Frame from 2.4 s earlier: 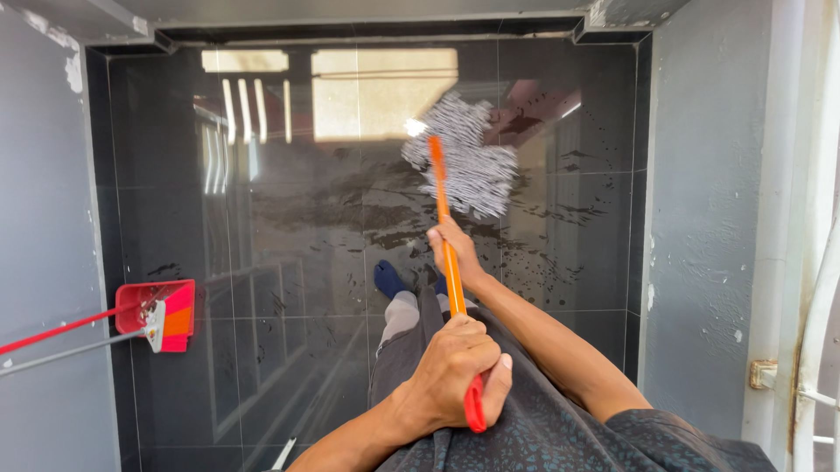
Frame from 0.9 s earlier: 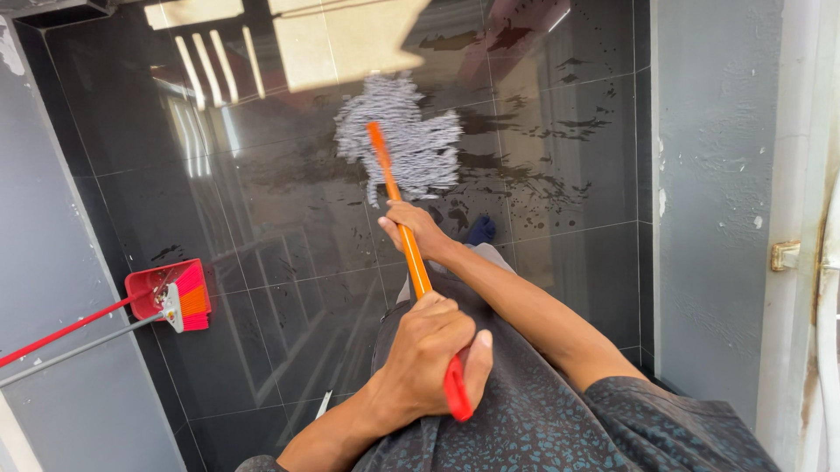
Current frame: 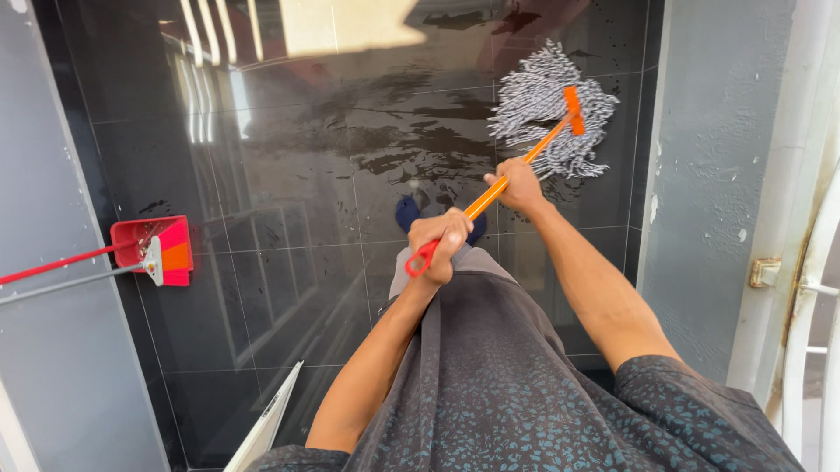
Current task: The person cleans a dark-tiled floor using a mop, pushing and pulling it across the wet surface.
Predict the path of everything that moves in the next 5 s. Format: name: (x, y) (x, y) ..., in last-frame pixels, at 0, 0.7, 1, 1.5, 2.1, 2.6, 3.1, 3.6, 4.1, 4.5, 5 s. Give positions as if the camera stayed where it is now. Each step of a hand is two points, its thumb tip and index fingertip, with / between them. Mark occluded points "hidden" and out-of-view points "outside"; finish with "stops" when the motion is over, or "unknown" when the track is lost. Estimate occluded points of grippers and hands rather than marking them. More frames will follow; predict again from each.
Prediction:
string mop with orange handle: (532, 156) (463, 216) (338, 247) (358, 258) (561, 262) (446, 258) (562, 230) (565, 181) (583, 115) (644, 215) (694, 73)
left hand: (455, 235)/(450, 247) (469, 364)/(444, 377) (427, 387)/(397, 405) (337, 413)/(316, 422) (520, 366)/(504, 375) (565, 413)/(544, 417) (514, 340)/(492, 335) (529, 316)/(505, 304) (550, 258)/(533, 231) (621, 175)/(599, 175) (691, 110)/(673, 76)
right hand: (485, 180)/(504, 187) (446, 228)/(454, 237) (349, 256)/(352, 260) (344, 272)/(369, 275) (524, 258)/(526, 263) (432, 274)/(441, 274) (506, 236)/(518, 253) (525, 187)/(524, 207) (527, 133)/(529, 144) (571, 196)/(568, 218) (612, 101)/(597, 119)

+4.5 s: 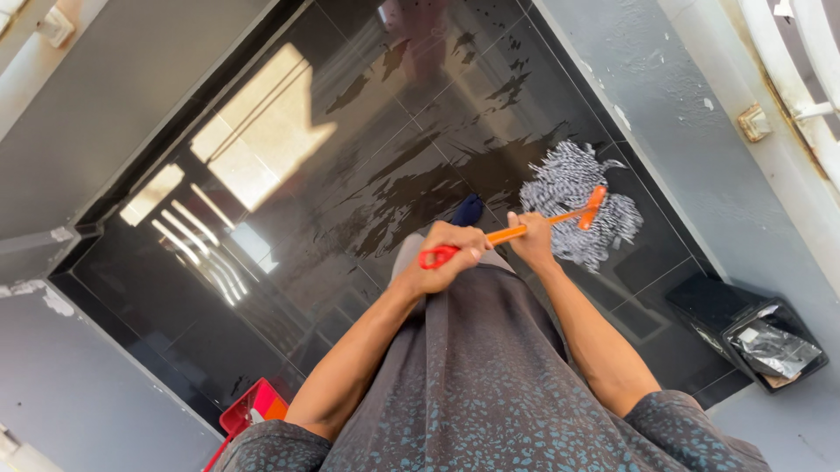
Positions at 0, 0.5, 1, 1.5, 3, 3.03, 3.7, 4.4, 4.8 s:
string mop with orange handle: (554, 220) (491, 117) (368, 29) outside outside outside (496, 113) outside outside
left hand: (477, 258)/(464, 263) (458, 233)/(425, 223) (397, 190)/(374, 179) (422, 173)/(393, 168) (302, 68)/(265, 38) (294, 62)/(257, 32) (389, 93)/(368, 95) (389, 165)/(368, 147) (352, 102)/(316, 74)
right hand: (504, 214)/(516, 232) (468, 142)/(469, 160) (366, 85)/(370, 93) (339, 56)/(340, 60) (339, 12)/(360, 39) (343, 18)/(363, 46) (463, 134)/(465, 157) (350, 34)/(358, 50) (379, 54)/(388, 70)

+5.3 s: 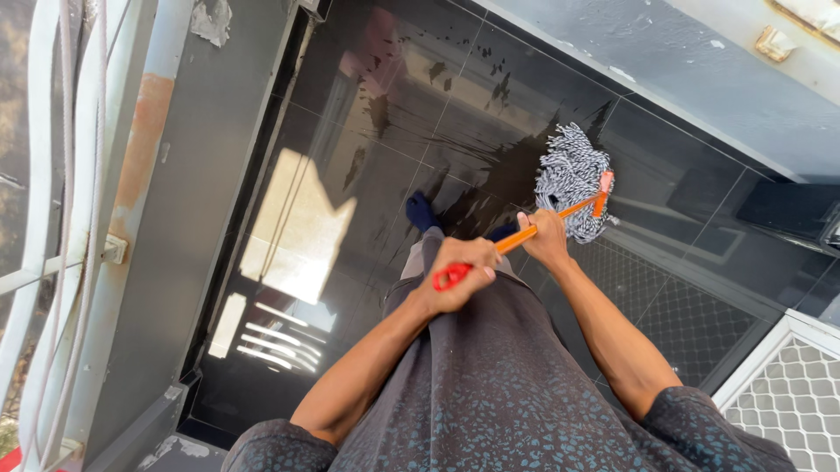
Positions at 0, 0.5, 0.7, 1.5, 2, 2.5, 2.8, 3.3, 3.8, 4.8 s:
string mop with orange handle: (564, 214) (416, 159) (375, 143) (516, 202) (410, 193) (334, 198) (419, 240) (528, 283) (292, 264) (470, 285)
left hand: (492, 268)/(469, 272) (470, 340)/(434, 343) (470, 318)/(447, 313) (428, 255)/(404, 262) (416, 368)/(380, 368) (432, 343)/(402, 344) (450, 411)/(412, 406) (466, 388)/(451, 390) (345, 437)/(315, 443) (373, 359)/(368, 365)
right hand: (519, 214)/(532, 230) (408, 183)/(410, 190) (379, 170)/(387, 172) (471, 201)/(487, 215) (400, 205)/(417, 217) (345, 213)/(355, 216) (408, 246)/(429, 253) (488, 270)/(504, 282) (308, 258)/(327, 267) (444, 266)/(460, 277)

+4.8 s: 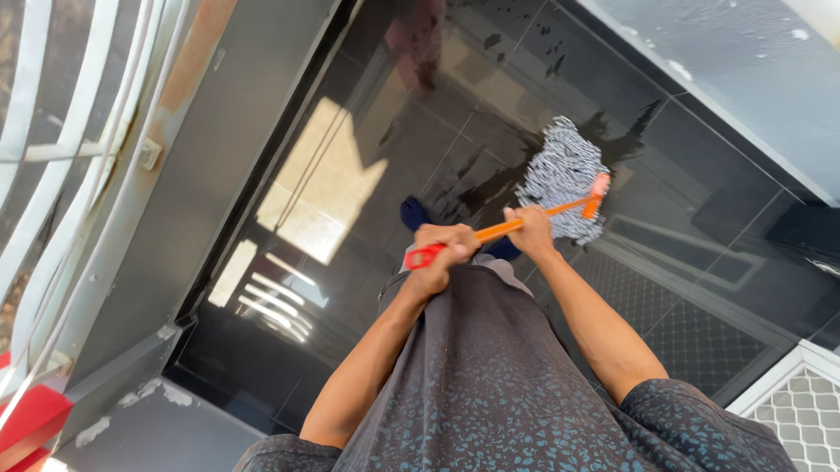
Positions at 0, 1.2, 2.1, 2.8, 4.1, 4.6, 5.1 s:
string mop with orange handle: (551, 211) (444, 144) outside outside outside outside outside
left hand: (466, 245)/(454, 256) (376, 260)/(350, 266) (451, 60)/(413, 45) outside outside outside outside
right hand: (505, 209)/(518, 224) (419, 169)/(436, 182) (449, 27)/(448, 36) outside outside outside outside

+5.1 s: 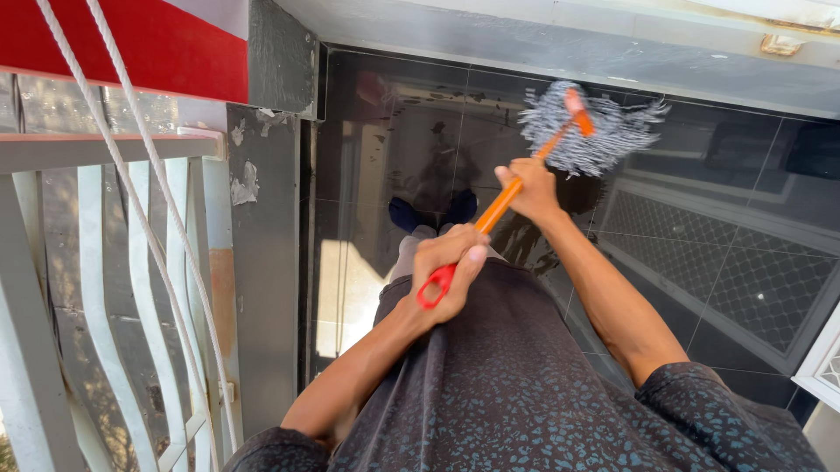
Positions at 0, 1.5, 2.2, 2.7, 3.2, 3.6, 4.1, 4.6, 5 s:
string mop with orange handle: (542, 153) (570, 196) (327, 151) (364, 155) (447, 159) (325, 161) (423, 163) (452, 154) (442, 157)
left hand: (480, 248)/(476, 261) (412, 217)/(403, 245) (425, 331)/(389, 339) (368, 332)/(332, 350) (387, 288)/(368, 298) (426, 323)/(396, 327) (326, 305)/(305, 314) (358, 270)/(327, 268) (348, 260)/(314, 260)
right hand: (499, 171)/(518, 186) (522, 184)/(533, 204) (331, 183)/(348, 186) (363, 184)/(387, 195) (430, 171)/(448, 187) (333, 188)/(348, 192) (390, 188)/(413, 202) (431, 163)/(434, 175) (411, 176)/(431, 182)

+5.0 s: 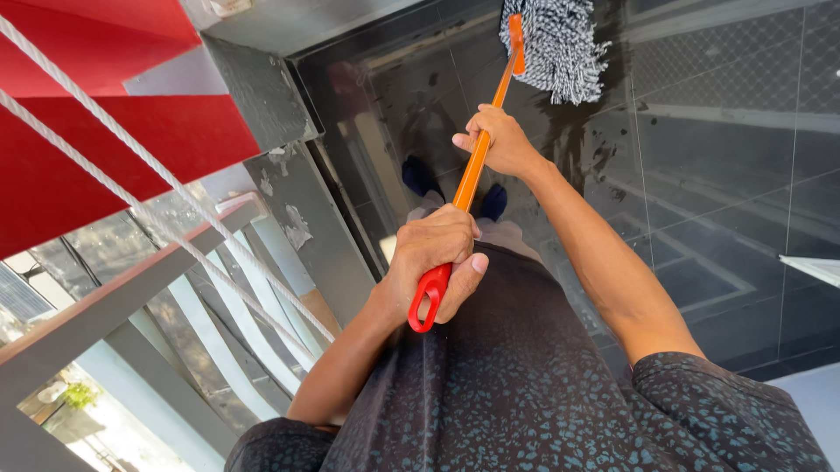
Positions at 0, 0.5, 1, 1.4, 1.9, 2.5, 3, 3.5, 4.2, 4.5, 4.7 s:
string mop with orange handle: (499, 100) (471, 111) (458, 136) (366, 175) (404, 199) (461, 204) (453, 191) (552, 286) (528, 270) (502, 235) (550, 254)
left hand: (483, 254)/(449, 270) (437, 262)/(405, 283) (429, 294)/(402, 314) (371, 375)/(336, 391) (344, 378)/(320, 388) (430, 389)/(391, 375) (446, 394)/(394, 388) (515, 370)/(479, 350) outside (542, 458)/(517, 449) (542, 444)/(501, 432)
right hand: (457, 139)/(479, 134) (429, 149)/(455, 151) (427, 156)/(449, 162) (348, 197)/(359, 196) (383, 223)/(410, 227) (436, 205)/(454, 220) (412, 192)/(436, 209) (498, 255)/(509, 271) (470, 246)/(474, 265) (445, 224)/(462, 239) (472, 231)/(483, 251)

